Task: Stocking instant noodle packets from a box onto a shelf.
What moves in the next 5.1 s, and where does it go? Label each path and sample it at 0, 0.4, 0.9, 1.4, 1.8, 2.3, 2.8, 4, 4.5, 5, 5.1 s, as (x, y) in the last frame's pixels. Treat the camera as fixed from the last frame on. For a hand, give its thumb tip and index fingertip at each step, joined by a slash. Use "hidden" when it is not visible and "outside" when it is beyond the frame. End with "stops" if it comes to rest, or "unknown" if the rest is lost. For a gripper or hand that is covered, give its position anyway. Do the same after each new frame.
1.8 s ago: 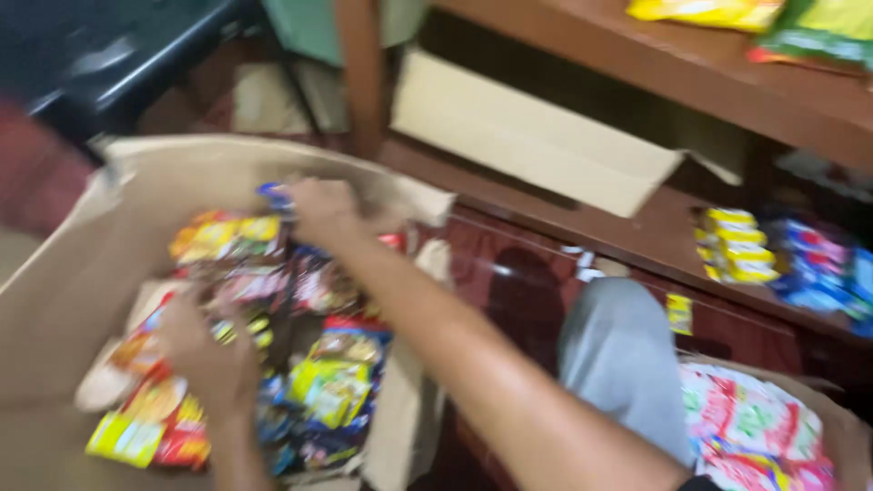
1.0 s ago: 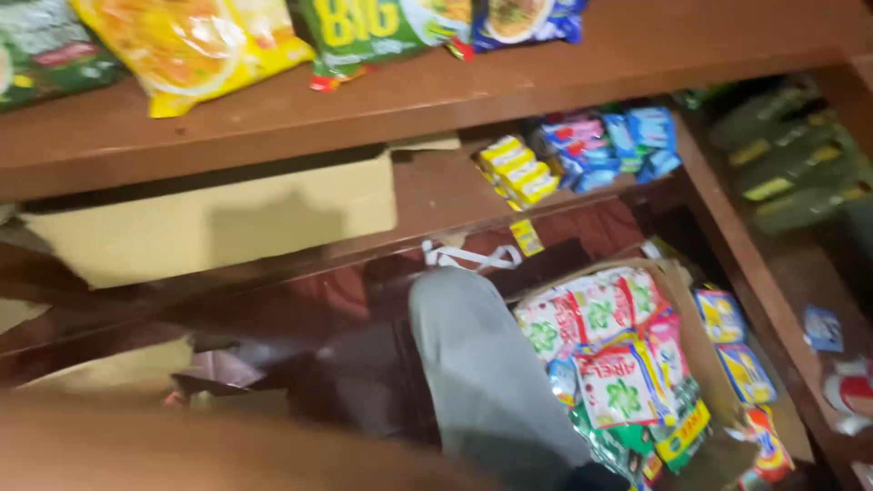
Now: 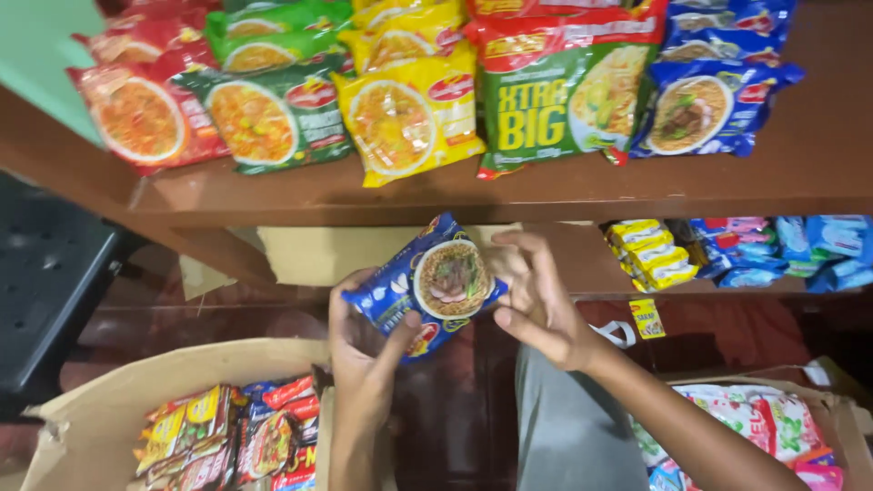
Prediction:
blue instant noodle packet: (426, 291) (544, 270) (620, 234) (691, 193) outside outside outside outside hidden hidden hidden
left hand: (416, 314)/(379, 270) (491, 273)/(476, 233) (556, 242)/(547, 228) (668, 204)/(632, 167) (829, 59)/outside (819, 33)/outside (774, 35)/(774, 5) (691, 94)/(692, 59) (317, 373)/(281, 350) outside outside
right hand: (495, 315)/(494, 244) (569, 264)/(577, 205) (689, 207)/(658, 193) (758, 184)/(734, 191) outside outside (750, 1)/outside (774, 66)/(784, 58) (389, 346)/(382, 309) (264, 480)/(246, 463) (273, 486)/(257, 473)

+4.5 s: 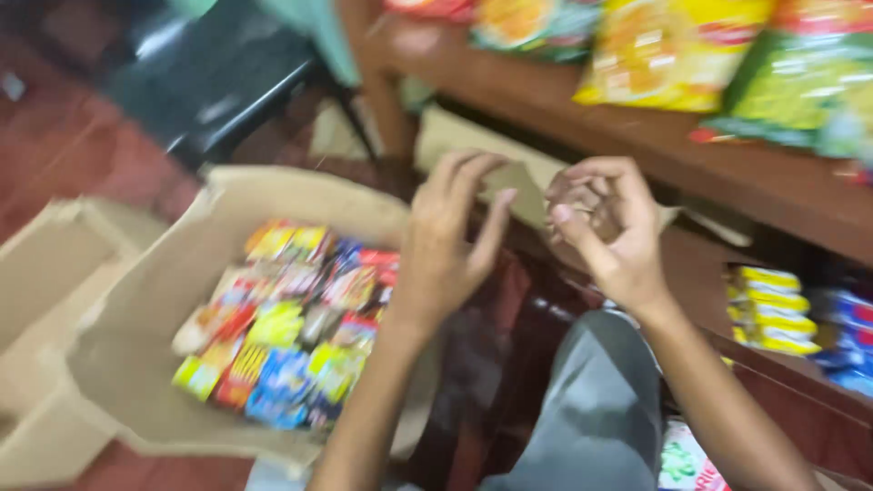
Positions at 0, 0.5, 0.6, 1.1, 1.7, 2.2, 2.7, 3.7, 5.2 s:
blue instant noodle packet: hidden (333, 265) (333, 265) (333, 265) (360, 254) (335, 237) (299, 298) (361, 271) outside
left hand: (509, 197)/(498, 159) (286, 313)/(279, 305) (276, 309)/(268, 302) (272, 316)/(271, 309) (272, 322)/(273, 314) (277, 314)/(275, 308) (317, 311)/(303, 287) (311, 278)/(335, 284) outside
right hand: (556, 217)/(570, 181) (350, 301)/(342, 281) (350, 312)/(342, 296) (360, 255)/(346, 247) (375, 262)/(371, 248) (352, 219)/(357, 221) (346, 253)/(345, 262) (405, 248)/(391, 252) outside

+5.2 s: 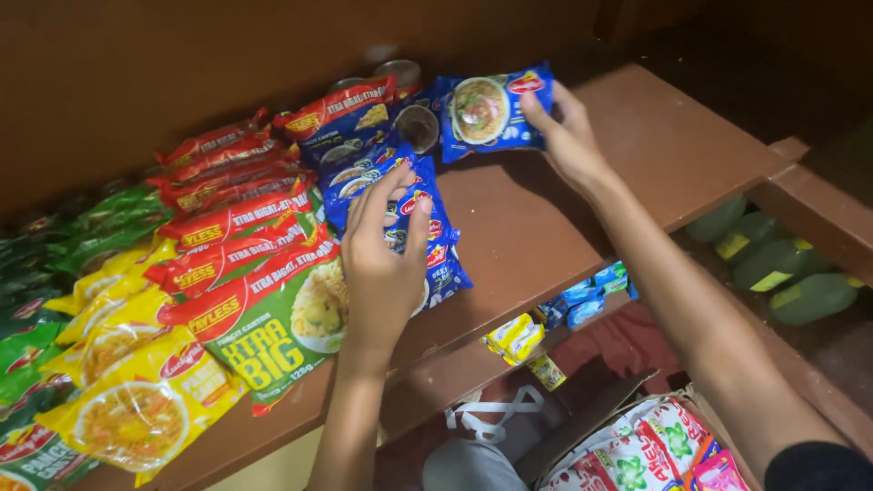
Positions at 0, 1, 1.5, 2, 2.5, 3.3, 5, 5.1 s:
blue instant noodle packet: (494, 112) (424, 136) hidden hidden hidden hidden hidden hidden
cardboard box of detergent sachets: (634, 447) (634, 447) (634, 447) (634, 447) (634, 447) outside outside outside
left hand: (424, 200)/(402, 164) (414, 251)/(398, 228) (437, 449)/(433, 436) (486, 470)/(487, 463) (562, 461)/(561, 456) (528, 446)/(534, 431) outside outside
right hand: (528, 96)/(515, 89) (502, 225)/(511, 211) (535, 390)/(530, 379) (593, 428)/(583, 411) outside outside outside outside

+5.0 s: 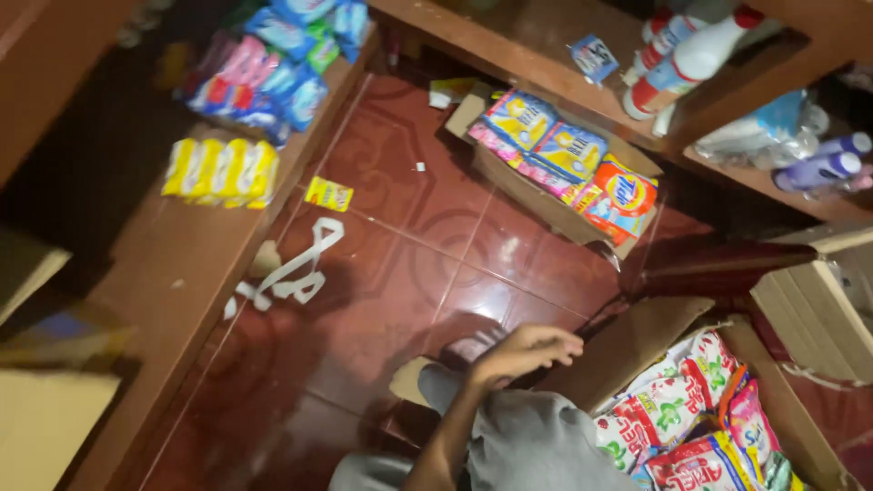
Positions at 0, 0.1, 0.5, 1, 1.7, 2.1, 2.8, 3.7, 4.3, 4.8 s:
cardboard box of detergent sachets: (696, 416) outside stops
left hand: (567, 352)/(580, 348) (557, 334)/(568, 326) (391, 347)/(374, 321) outside outside outside outside outside outside outside
right hand: (828, 474)/(814, 441) (731, 399)/(721, 370) (449, 281)/(434, 262) outside outside outside outside outside/(217, 483) (238, 479)/(246, 471) outside/(259, 484)

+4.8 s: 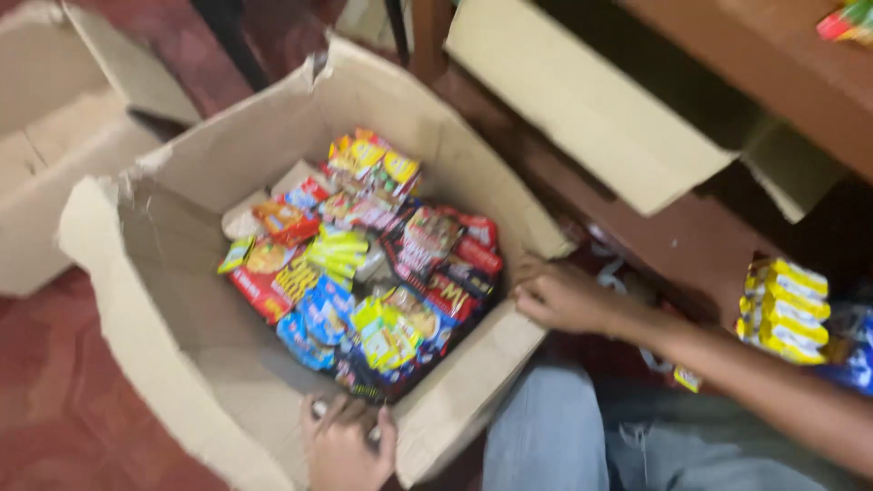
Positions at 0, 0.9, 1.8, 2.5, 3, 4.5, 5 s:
blue instant noodle packet: hidden hidden hidden (414, 214) (422, 226) (525, 293) (693, 273)
large cardboard box of assorted food packets: (341, 266) (358, 257) (358, 267) (341, 262) (344, 260) (407, 259) (407, 259)
black and red noodle packet: (426, 241) (426, 241) (426, 241) (373, 288) (392, 255) stops
left hand: (384, 410)/(376, 423) (375, 392)/(370, 409) (379, 389)/(375, 407) (362, 372)/(363, 391) (361, 371)/(363, 392) (487, 315)/(457, 314) (629, 270)/(622, 254)
right hand: (519, 298)/(521, 301) (474, 309)/(495, 307) (494, 313)/(511, 308) (398, 250)/(402, 251) (423, 243)/(431, 221) (594, 245)/(553, 251) (782, 264)/(736, 245)

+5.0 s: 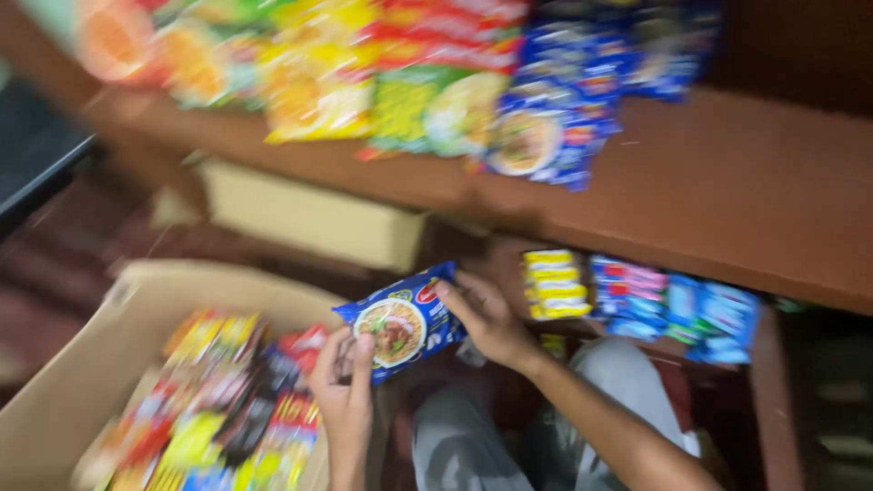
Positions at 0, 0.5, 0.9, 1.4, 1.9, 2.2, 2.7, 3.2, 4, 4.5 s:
blue instant noodle packet: (402, 321) (694, 134) (679, 80) (652, 74) (658, 77) (658, 77) hidden hidden hidden hidden
blue instant noodle packet: hidden hidden hidden hidden hidden hidden (269, 358) (269, 358) (272, 354) (257, 390)
left hand: (370, 339)/(366, 329) (648, 141)/(637, 110) (680, 137)/(679, 99) (665, 141)/(653, 97) (662, 155)/(657, 113) (570, 194)/(568, 153) (281, 388)/(281, 382) (246, 426)/(252, 420) (243, 421)/(259, 411) (290, 379)/(256, 377)
right hand: (444, 289)/(427, 288) (705, 161)/(727, 124) (687, 92)/(703, 67) (671, 85)/(688, 75) (728, 75)/(731, 76) (669, 107)/(669, 117) (303, 339)/(297, 336) (283, 377)/(276, 371) (295, 364)/(296, 348) (267, 338)/(268, 344)

